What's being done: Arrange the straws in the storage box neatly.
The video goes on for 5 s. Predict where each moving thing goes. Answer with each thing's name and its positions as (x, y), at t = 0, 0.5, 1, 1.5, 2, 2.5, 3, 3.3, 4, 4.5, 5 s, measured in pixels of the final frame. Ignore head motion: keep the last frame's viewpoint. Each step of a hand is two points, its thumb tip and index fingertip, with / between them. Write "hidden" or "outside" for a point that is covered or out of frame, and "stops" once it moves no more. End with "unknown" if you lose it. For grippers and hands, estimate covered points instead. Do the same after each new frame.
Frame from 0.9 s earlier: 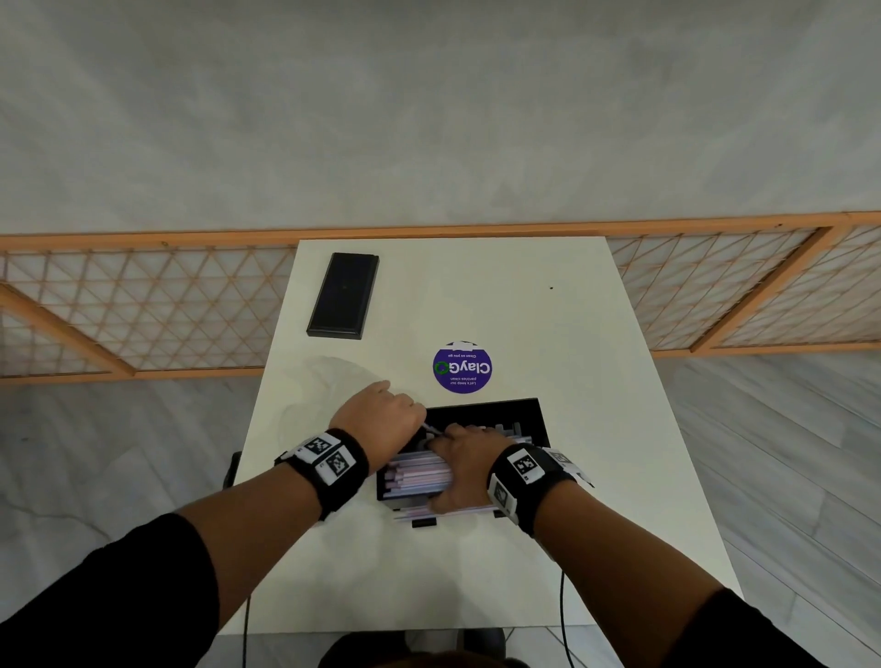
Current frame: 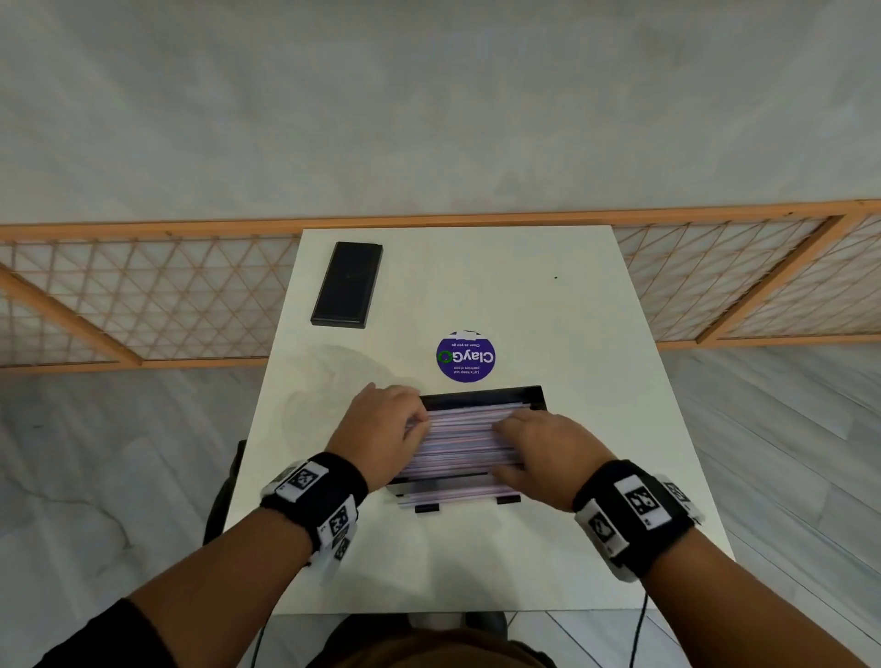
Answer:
black storage box: (465, 443) (471, 430) (477, 417) (476, 414) (476, 414) (475, 414) (475, 420) (472, 419) (476, 421) (474, 400) (480, 421)
large pile of pink and blue straws: (464, 439) (487, 410) (487, 410) (487, 410) (487, 410) (487, 410) (487, 410) (487, 410) (461, 415) (463, 403) (469, 413)
small bunch of pink and blue straws: (458, 493) (458, 493) (495, 469) (489, 473) (493, 470) (486, 477) (523, 462) (489, 400) hidden hidden hidden
left hand: (426, 422)/(422, 425) (466, 469)/(460, 467) (462, 456)/(451, 460) (469, 450)/(453, 458) (468, 451)/(455, 454) (459, 465)/(450, 467) (433, 395)/(429, 425) (390, 375)/(408, 386) (396, 422)/(403, 380) (398, 445)/(385, 390) (396, 419)/(403, 393)
right hand: (491, 465)/(500, 440) (545, 499)/(530, 511) (478, 476)/(479, 483) (471, 478)/(474, 483) (471, 471)/(473, 481) (464, 482)/(467, 485) (516, 463)/(533, 472) (490, 403)/(490, 408) (553, 430)/(550, 438) (541, 391)/(540, 375) (563, 424)/(552, 432)

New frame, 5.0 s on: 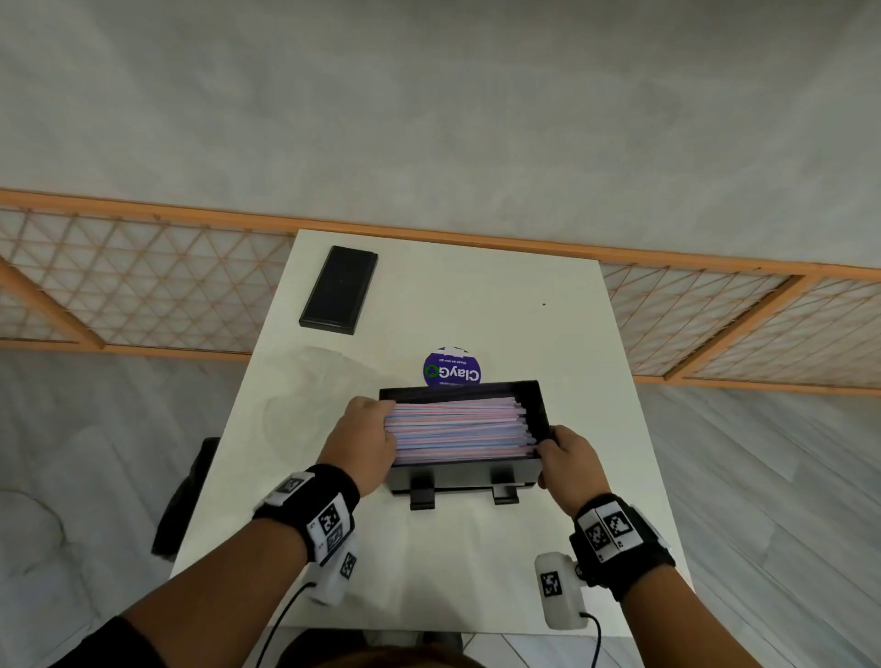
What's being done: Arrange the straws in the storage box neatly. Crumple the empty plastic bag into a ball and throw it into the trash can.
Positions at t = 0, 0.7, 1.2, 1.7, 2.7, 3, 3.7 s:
black storage box: (463, 438) (465, 442) (490, 440) stops
clear plastic bag: (311, 397) (311, 397) (311, 397) (311, 397) (447, 413) (486, 387) (395, 462)
left hand: (383, 430)/(392, 404) (387, 442)/(396, 424) (374, 429)/(379, 420) unknown
right hand: (546, 447)/(536, 455) (507, 446)/(514, 427) (480, 467)/(487, 452) unknown

